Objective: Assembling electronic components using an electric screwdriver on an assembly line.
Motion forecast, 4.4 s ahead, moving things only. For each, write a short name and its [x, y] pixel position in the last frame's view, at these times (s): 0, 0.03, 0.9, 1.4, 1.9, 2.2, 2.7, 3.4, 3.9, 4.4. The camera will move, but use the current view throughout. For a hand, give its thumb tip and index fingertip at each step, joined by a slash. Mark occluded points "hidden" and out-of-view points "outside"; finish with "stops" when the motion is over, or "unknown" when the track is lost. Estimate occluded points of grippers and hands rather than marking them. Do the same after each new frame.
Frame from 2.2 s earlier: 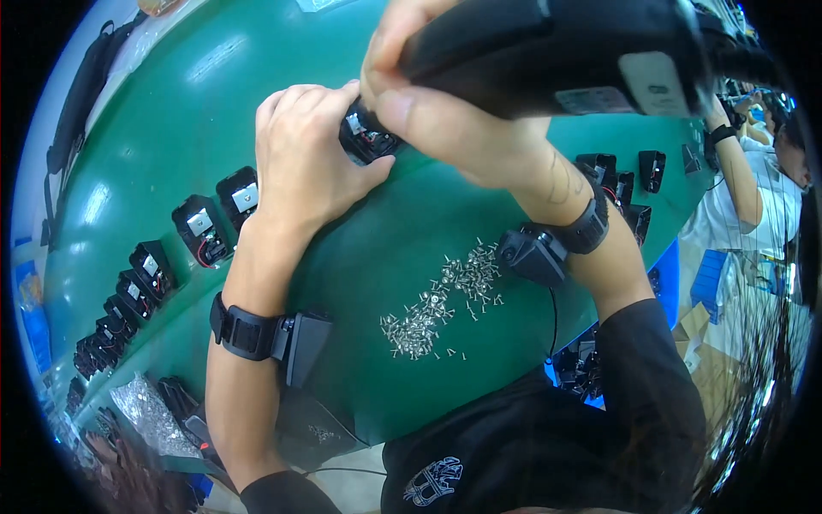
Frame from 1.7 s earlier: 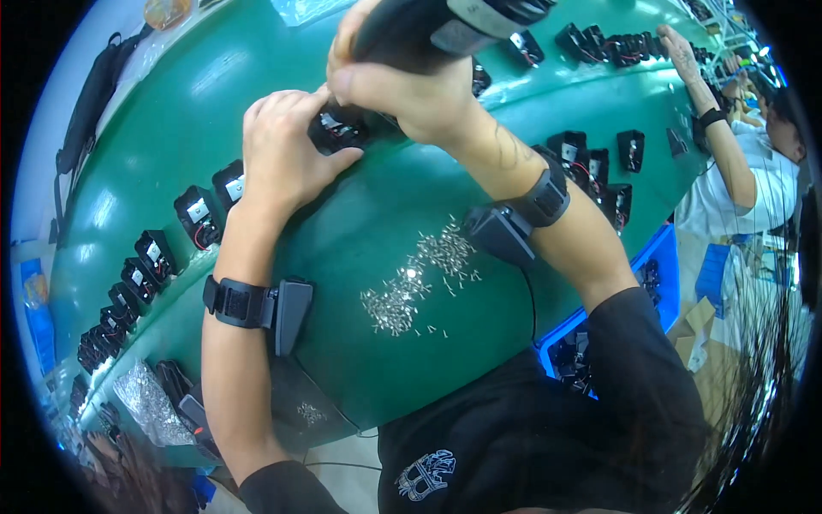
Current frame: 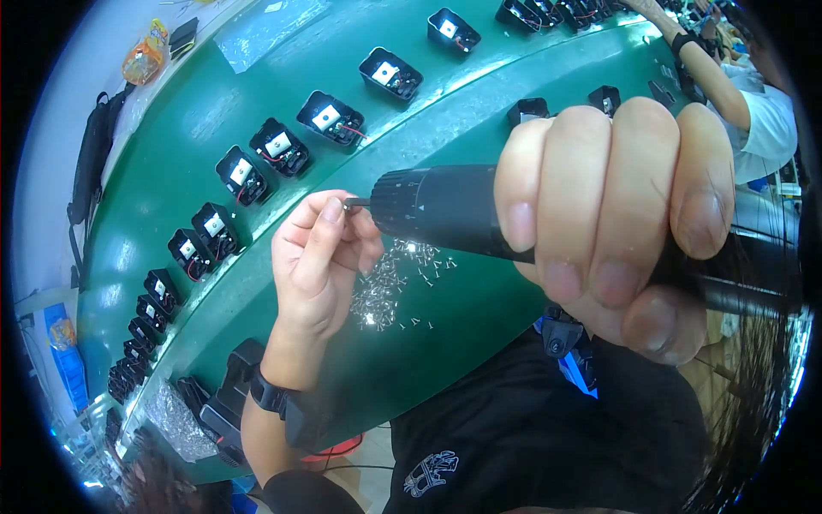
black electric screwdriver: [565, 221] [570, 216] [434, 38] [374, 33] [370, 35] [369, 70] [605, 154] [661, 248] [618, 232] [592, 194]
black plastic housing with wires: [331, 120] [331, 120] [324, 133] [329, 141] [325, 145] [316, 150] [288, 154] stops
left hand: [324, 203]/[350, 201] [327, 199]/[353, 199] [338, 151]/[294, 104] [337, 159]/[306, 113] [334, 163]/[303, 118] [325, 169]/[300, 122] [382, 231]/[384, 181] [392, 213]/[398, 217] [356, 207]/[386, 210] [345, 184]/[380, 206]
right hand: [612, 355]/[697, 269] [598, 343]/[683, 246] [363, 78]/[338, 32] [325, 84]/[308, 71] [295, 110]/[296, 77] [287, 148]/[287, 123] [531, 175]/[544, 91] [593, 279]/[642, 206] [625, 305]/[674, 263] [555, 237]/[603, 198]

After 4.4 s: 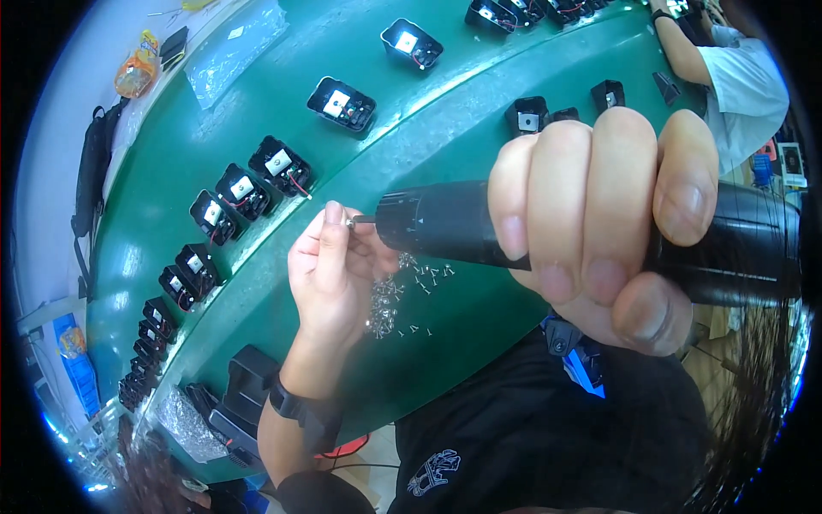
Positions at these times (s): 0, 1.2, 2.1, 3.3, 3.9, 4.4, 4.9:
black electric screwdriver: [584, 234] [452, 17] [414, 48] [614, 176] [579, 257] [441, 236] [599, 260]
black plastic housing with wires: [342, 104] [345, 119] [340, 129] [293, 153] stops
left hand: [327, 203]/[365, 224] [359, 140]/[317, 93] [352, 141]/[326, 95] [393, 205]/[402, 186] [344, 218]/[333, 200] [279, 281]/[286, 243] [299, 252]/[328, 225]
right hand: [539, 281]/[596, 243] [356, 39]/[379, 2] [313, 93]/[323, 76] [533, 198]/[555, 163] [710, 308]/[744, 229] [766, 354]/[784, 260] unknown

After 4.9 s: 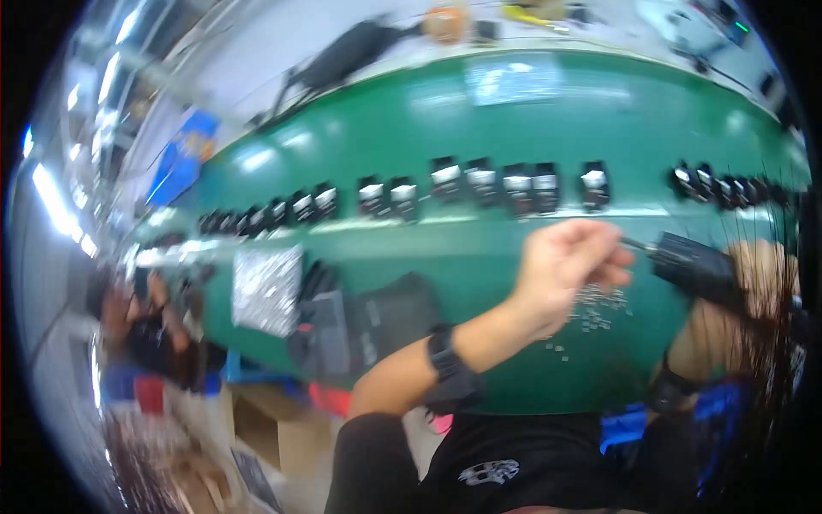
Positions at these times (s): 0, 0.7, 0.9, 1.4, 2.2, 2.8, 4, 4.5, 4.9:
black electric screwdriver: [713, 276] [699, 191] [673, 180] [657, 169] [644, 177] [712, 262] [789, 335] [778, 263] [693, 170]
black plastic housing with wires: [593, 185] [571, 195] [568, 194] [571, 194] [559, 186] [550, 186] stops
black plastic housing with wires: [683, 181] [683, 181] [683, 181] [683, 181] [683, 181] [683, 181] [683, 181] [628, 182] [571, 177]
left hand: [597, 230]/[607, 231] [577, 209]/[571, 158] [571, 213]/[569, 163] [571, 208]/[569, 167] [555, 208]/[556, 170] [609, 274]/[617, 258] [666, 237]/[666, 246] [630, 199]/[632, 149] [571, 199]/[574, 147]
right hand: [777, 318]/[779, 285] [675, 181]/[695, 160] [636, 169]/[655, 152] [599, 167]/[613, 149] [589, 182]/[606, 163] [673, 254]/[693, 241] unknown

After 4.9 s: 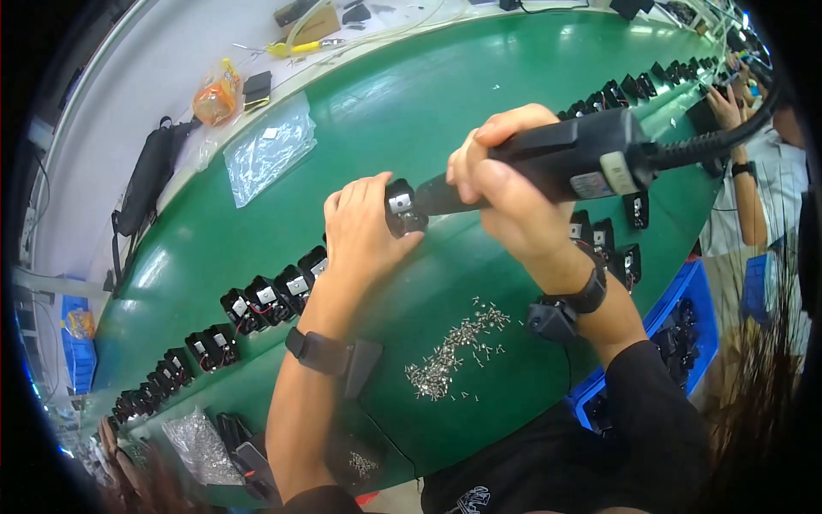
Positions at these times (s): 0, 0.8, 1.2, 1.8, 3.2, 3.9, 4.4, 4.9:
black electric screwdriver: [546, 164] [466, 164] [444, 165] [580, 193] [584, 167] [610, 216] [631, 317] [554, 313]
black plastic housing with wires: [403, 208] [405, 211] [394, 219] [373, 240] stops
left hand: [414, 230]/[392, 173] [409, 227]/[393, 190] [406, 236]/[383, 190] [425, 301]/[421, 252] [500, 310]/[500, 297] [473, 302]/[470, 300] [475, 332]/[474, 331] [441, 322]/[455, 322]
right hand: [474, 167]/[480, 132] [398, 194]/[400, 171] [386, 195]/[390, 176] [520, 238]/[529, 211] [554, 214]/[565, 211] [568, 251]/[575, 218] [618, 354]/[610, 288] [638, 271]/[649, 211]

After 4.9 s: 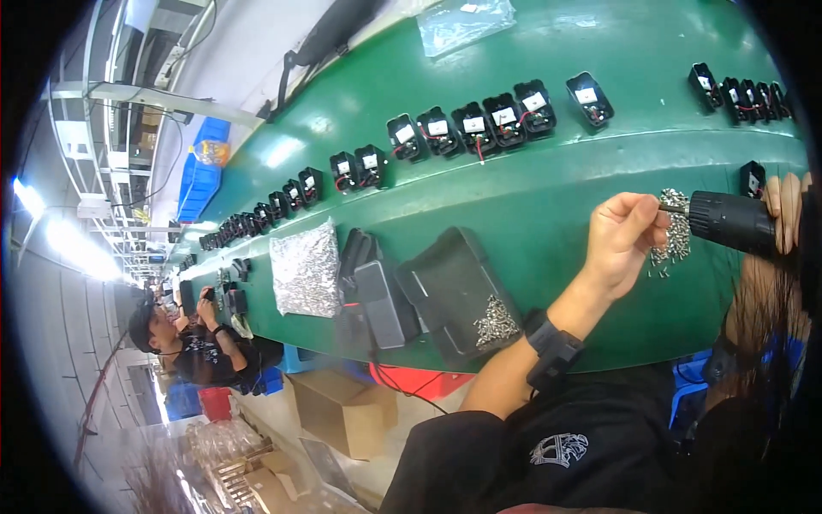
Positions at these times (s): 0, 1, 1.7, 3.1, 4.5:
black electric screwdriver: [745, 222] hidden hidden [720, 64] [767, 133]
black plastic housing with wires: [705, 86] [705, 86] [700, 92] hidden [586, 91]
left hand: [642, 197]/[652, 206] [682, 297]/[686, 264] [698, 120]/[686, 66] [693, 116]/[676, 86] [625, 269]/[640, 219]

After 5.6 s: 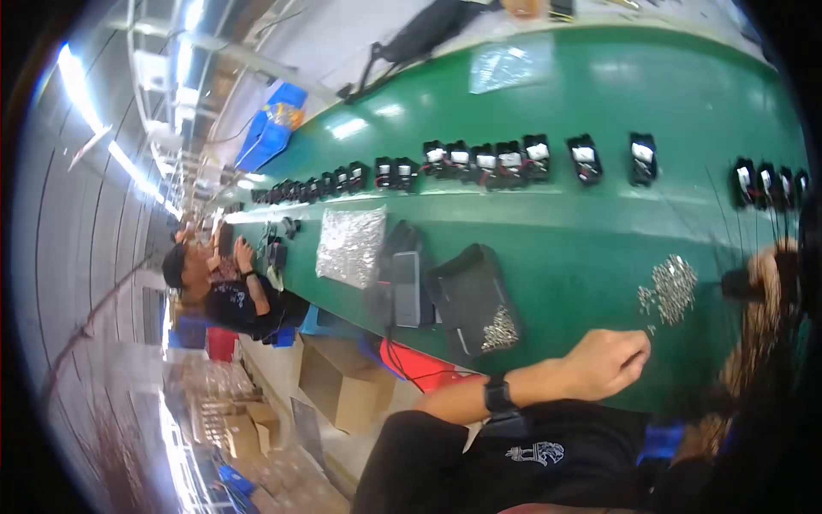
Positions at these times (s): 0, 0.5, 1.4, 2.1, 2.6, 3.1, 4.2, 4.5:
black electric screwdriver: [751, 283] [763, 301] [757, 291] [791, 305] hidden hidden hidden hidden
left hand: [650, 356]/[651, 353] [618, 309]/[623, 303] [692, 239]/[696, 259] [715, 205]/[715, 239] [698, 197]/[715, 210] [697, 192]/[723, 226] [719, 209]/[718, 147] [724, 212]/[724, 160]
right hand: [778, 273]/[786, 245] [775, 290]/[786, 273] unknown

